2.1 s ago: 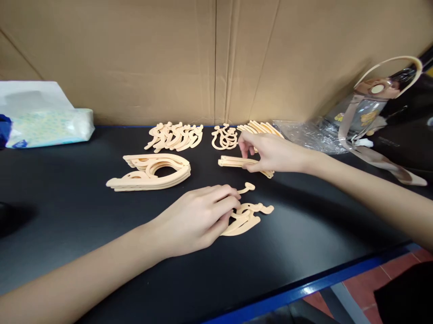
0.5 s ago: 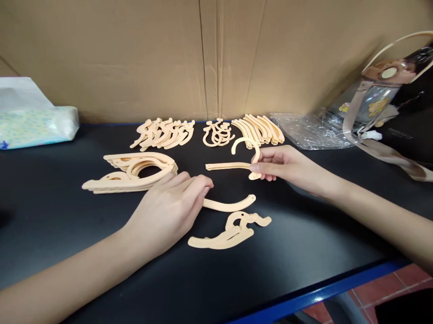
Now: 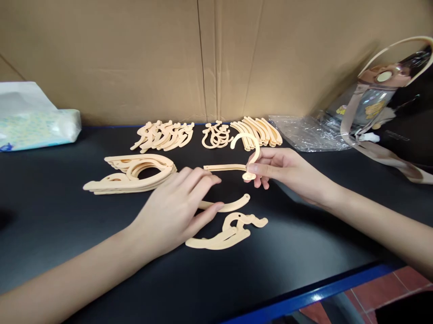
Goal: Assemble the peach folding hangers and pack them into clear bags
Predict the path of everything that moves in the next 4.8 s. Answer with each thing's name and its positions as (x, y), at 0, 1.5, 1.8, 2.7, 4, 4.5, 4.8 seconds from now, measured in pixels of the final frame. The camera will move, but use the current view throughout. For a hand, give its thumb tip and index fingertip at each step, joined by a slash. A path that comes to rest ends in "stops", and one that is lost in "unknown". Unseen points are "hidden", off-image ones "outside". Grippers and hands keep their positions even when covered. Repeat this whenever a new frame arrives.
peach hanger hook: (252, 141) (239, 165) (239, 168) (207, 149) (228, 161) (233, 167) (233, 168)
peach curved hanger arm: (227, 207) (219, 209) (221, 211) (187, 204) (191, 229) (193, 234) (192, 235)
peach curved hanger arm: (229, 167) (229, 167) (229, 167) (241, 167) (237, 201) (239, 212) (239, 209)
left hand: (220, 202)/(217, 188) (230, 210)/(219, 214) (232, 211)/(221, 217) (211, 176)/(217, 176) (229, 191)/(239, 191) (233, 201)/(244, 215) (233, 201)/(240, 218)
right hand: (243, 170)/(250, 174) (233, 191)/(236, 196) (226, 199)/(234, 200) (255, 159)/(255, 162) (242, 200)/(254, 213) (240, 210)/(241, 219) (242, 208)/(246, 215)

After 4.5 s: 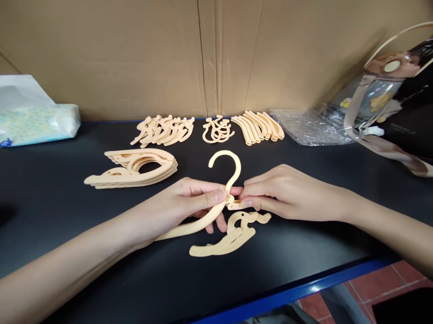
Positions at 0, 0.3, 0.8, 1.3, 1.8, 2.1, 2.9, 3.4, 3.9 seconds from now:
peach hanger hook: (235, 159) (234, 160) (238, 163) (234, 156) (243, 132) (244, 146) stops
peach curved hanger arm: (195, 226) (194, 227) (202, 223) (205, 214) (226, 181) (227, 187) (233, 186) (237, 182) (229, 194)
peach curved hanger arm: (240, 205) (240, 202) (240, 203) (242, 199) (257, 158) (256, 164) (278, 164) (279, 164) (286, 163)
peach notched hanger clip: (226, 238) (226, 238) (226, 238) (226, 238) (226, 238) (226, 238) (226, 238) (233, 208) (199, 201)
left hand: (235, 194)/(246, 208) (234, 193)/(242, 211) (235, 199)/(234, 224) (234, 193)/(226, 221) (223, 191)/(229, 184) (221, 196)/(228, 188) (224, 194)/(232, 188) (233, 216)/(234, 200) (197, 206)/(187, 217)
right hand: (241, 203)/(242, 212) (243, 201)/(247, 209) (243, 203)/(249, 211) (241, 195)/(252, 210) (253, 161)/(265, 167) (252, 164)/(267, 170) (254, 223)/(254, 219) (240, 199)/(242, 208) (236, 194)/(231, 189)

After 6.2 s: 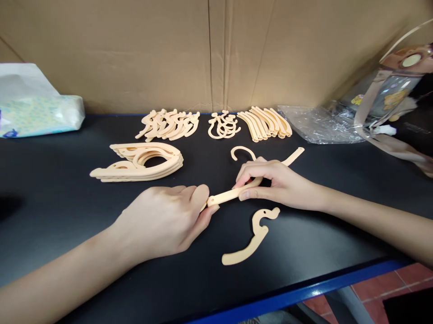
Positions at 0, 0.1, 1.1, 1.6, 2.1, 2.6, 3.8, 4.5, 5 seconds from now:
peach hanger hook: (249, 150) (248, 154) (237, 158) (240, 153) (240, 152) (230, 169) hidden (219, 179) (225, 173)
peach curved hanger arm: (231, 194) (230, 195) (249, 230) (225, 215) (225, 209) (221, 192) (202, 175) (199, 172) (194, 160)
peach curved hanger arm: (290, 160) (289, 160) (271, 175) (257, 177) (257, 176) (265, 182) (254, 183) (258, 209) (246, 203)
peach notched hanger clip: (204, 206) (203, 207) (224, 221) (212, 211) (205, 217) (206, 172) (214, 171) (216, 164) (206, 149)
peach notched hanger clip: (257, 237) (257, 237) hidden hidden hidden hidden (270, 203) (275, 174) (279, 189)
left hand: (210, 205)/(194, 214) (209, 204)/(192, 214) (210, 228)/(241, 229) (211, 210)/(234, 205) (213, 219)/(237, 206) (196, 187)/(218, 178) (249, 206)/(252, 189) (254, 210)/(251, 213) (255, 209)/(255, 202)
right hand: (237, 198)/(238, 196) (237, 198)/(237, 197) (257, 192)/(249, 191) (246, 186)/(239, 178) (250, 184)/(242, 179) (255, 202)/(248, 197) (262, 186)/(275, 175) (271, 177)/(275, 178) (280, 199)/(274, 198)

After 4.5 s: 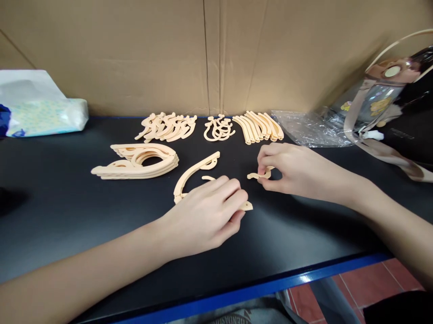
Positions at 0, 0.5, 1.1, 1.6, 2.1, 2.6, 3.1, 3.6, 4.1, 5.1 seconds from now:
peach hanger hook: (210, 178) (215, 173) (215, 172) (215, 171) (215, 171) (215, 171) (218, 173) (228, 171) (222, 169) (237, 181)
peach curved hanger arm: (191, 171) (186, 160) (185, 160) (184, 159) (185, 158) (186, 157) (189, 159) (199, 143) (209, 149) (247, 172)
peach curved hanger arm: (245, 206) (233, 201) (231, 199) (229, 200) (229, 201) (228, 199) (230, 203) (236, 211) (232, 215) (242, 199)
peach notched hanger clip: (208, 165) (199, 150) (196, 149) (195, 149) (197, 149) (198, 149) (202, 151) (208, 151) (214, 152) (232, 174)
peach notched hanger clip: (264, 175) (264, 188) (261, 195) (270, 199) (272, 202) (272, 203) (267, 199) (248, 190) (240, 206) (227, 187)
left hand: (241, 207)/(239, 211) (242, 207)/(242, 200) (242, 206)/(245, 196) (241, 208)/(248, 199) (242, 208)/(242, 210) (240, 208)/(241, 206) (242, 212)/(246, 207) (222, 180)/(223, 150) (216, 177)/(224, 162) (237, 201)/(242, 166)
right hand: (260, 177)/(264, 178) (264, 197)/(260, 197) (262, 204)/(258, 206) (261, 207)/(257, 211) (258, 210)/(257, 215) (256, 210)/(256, 216) (260, 212)/(257, 214) (265, 207)/(261, 217) (252, 223)/(240, 210) (248, 173)/(242, 174)

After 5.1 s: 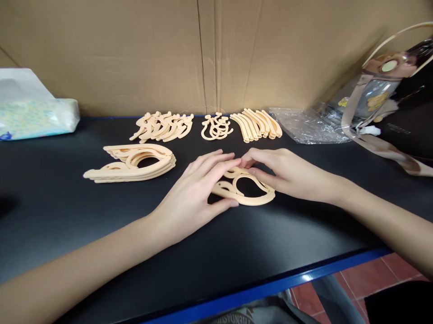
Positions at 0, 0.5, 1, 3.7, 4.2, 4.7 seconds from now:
peach curved hanger arm: (247, 171) (251, 168) (252, 168) hidden hidden (143, 145)
peach curved hanger arm: (242, 199) (244, 204) (247, 206) hidden hidden (134, 171)
peach notched hanger clip: (231, 174) (233, 178) hidden hidden hidden (121, 151)
peach notched hanger clip: (227, 187) (230, 195) (231, 196) hidden hidden (113, 164)
left hand: (237, 200)/(242, 165) (241, 208)/(240, 166) (242, 206)/(240, 164) unknown
right hand: (248, 172)/(241, 173) (241, 185)/(237, 173) (239, 189)/(239, 184) (235, 181)/(242, 184) (235, 181)/(241, 186) (237, 182)/(242, 187)

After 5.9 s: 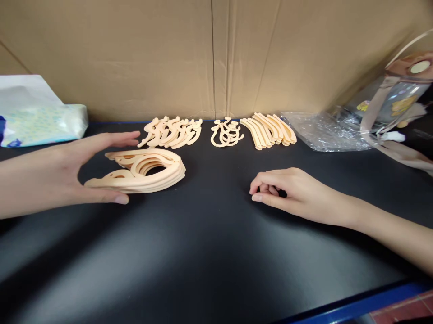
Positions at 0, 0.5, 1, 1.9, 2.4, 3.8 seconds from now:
pair of peach hanger clips: (186, 132) (186, 132) (187, 131) (189, 128) (248, 189) (245, 226)
left hand: (131, 181)/(132, 134) (223, 271)/(242, 229) (224, 271)/(241, 226) (222, 270)/(240, 226) (213, 253)/(241, 236) (205, 240)/(232, 238)
right hand: (253, 197)/(256, 200) (219, 137)/(217, 136) unknown

